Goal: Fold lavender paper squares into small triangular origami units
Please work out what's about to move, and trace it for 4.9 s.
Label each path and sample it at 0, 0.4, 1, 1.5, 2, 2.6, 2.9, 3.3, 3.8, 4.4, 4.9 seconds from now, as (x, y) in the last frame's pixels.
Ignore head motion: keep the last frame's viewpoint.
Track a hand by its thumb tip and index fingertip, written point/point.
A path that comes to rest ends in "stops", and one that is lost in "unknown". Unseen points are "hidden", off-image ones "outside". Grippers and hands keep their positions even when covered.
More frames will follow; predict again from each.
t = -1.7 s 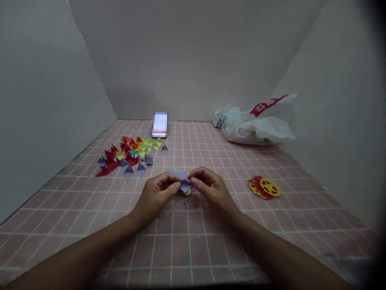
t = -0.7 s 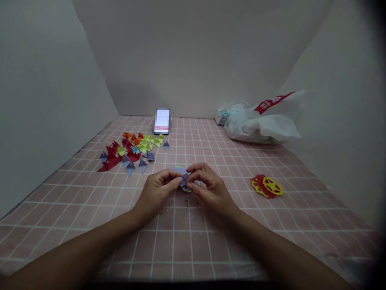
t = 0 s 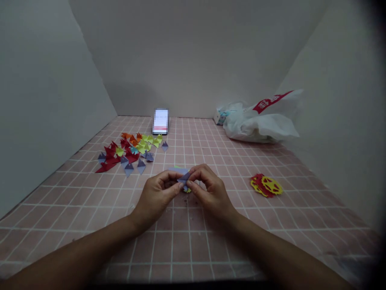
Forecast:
right hand: (188, 181)/(191, 186) (189, 181)/(192, 187) (188, 182)/(192, 189) (191, 177)/(194, 181) (185, 183)/(189, 179) (186, 182)/(192, 174) (186, 182)/(191, 175) (186, 180)/(191, 174) (186, 183)/(189, 178) (187, 182)/(188, 185) (188, 184)/(185, 185)

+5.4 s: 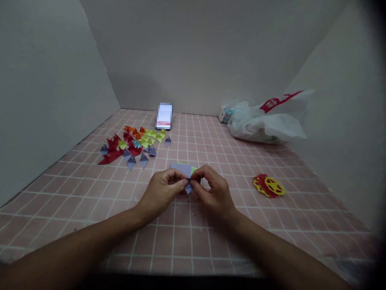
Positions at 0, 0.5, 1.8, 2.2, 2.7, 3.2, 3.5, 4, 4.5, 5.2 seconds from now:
left hand: (191, 181)/(189, 184) (188, 178)/(187, 182) (188, 176)/(188, 181) (189, 180)/(189, 175) (190, 178)/(188, 181) (188, 179)/(186, 186) (185, 172)/(183, 177) (189, 179)/(187, 177) (189, 180)/(186, 178) (188, 182)/(187, 180)
right hand: (194, 179)/(193, 183) (192, 180)/(185, 182) (190, 179)/(192, 182) (190, 177)/(193, 180) (192, 175)/(192, 181) (193, 179)/(191, 184) (192, 177)/(192, 173) (191, 179)/(194, 178) stops

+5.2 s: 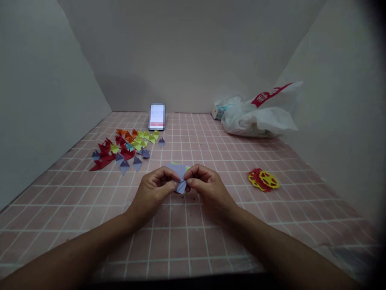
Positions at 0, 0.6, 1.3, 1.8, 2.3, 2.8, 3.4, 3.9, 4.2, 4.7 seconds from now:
left hand: (180, 183)/(179, 181) (177, 184)/(178, 184) (178, 183)/(180, 183) (177, 178)/(179, 177) (182, 181)/(175, 174) (182, 180)/(177, 178) (179, 178)/(172, 172) (179, 178)/(175, 167) (181, 178)/(177, 168) (184, 182)/(177, 170)
right hand: (186, 182)/(187, 179) (184, 180)/(187, 175) (185, 181)/(189, 175) (187, 183)/(183, 181) (188, 179)/(184, 177) (188, 178)/(179, 176) (185, 180)/(186, 179) (183, 183)/(187, 180) (182, 181)/(186, 176) (184, 179)/(188, 177)

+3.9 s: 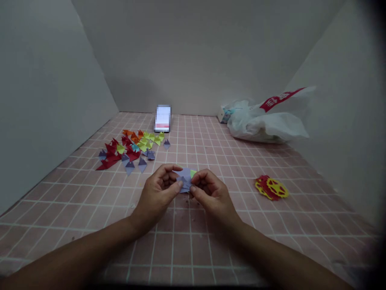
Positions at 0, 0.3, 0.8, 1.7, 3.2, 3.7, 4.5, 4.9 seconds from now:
left hand: (185, 182)/(181, 171) (187, 183)/(183, 172) (189, 187)/(183, 174) (188, 185)/(185, 187) (185, 179)/(182, 173) (187, 185)/(184, 176) (186, 181)/(182, 181) (181, 175)/(178, 182)
right hand: (189, 188)/(193, 185) (188, 186)/(192, 181) (190, 184)/(194, 182) (190, 184)/(193, 181) (191, 184)/(198, 184) (189, 185)/(190, 178) (185, 185)/(192, 195) (186, 184)/(188, 190)

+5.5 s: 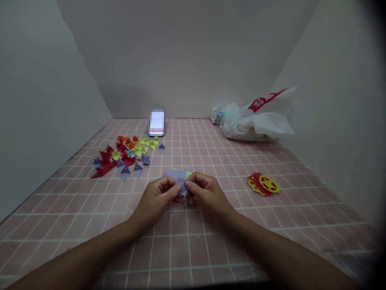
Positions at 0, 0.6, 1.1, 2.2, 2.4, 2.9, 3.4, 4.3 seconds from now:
left hand: (183, 185)/(180, 193) (181, 181)/(182, 181) (182, 188)/(181, 192) (181, 187)/(179, 190) (181, 188)/(177, 190) (180, 189)/(176, 192) (177, 185)/(173, 189) (179, 184)/(173, 174)
right hand: (184, 181)/(188, 190) (187, 177)/(190, 187) (184, 182)/(187, 177) (183, 181)/(189, 188) (183, 182)/(189, 189) (183, 182)/(189, 190) (181, 183)/(186, 191) (180, 187)/(186, 195)

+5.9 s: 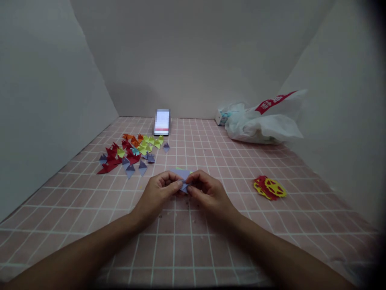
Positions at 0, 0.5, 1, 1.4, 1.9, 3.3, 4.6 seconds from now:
right hand: (187, 188)/(186, 185) (188, 186)/(189, 186) (188, 185)/(189, 186) (190, 185)/(192, 189) (192, 182)/(189, 177) (188, 186)/(190, 186) (193, 180)/(191, 180)

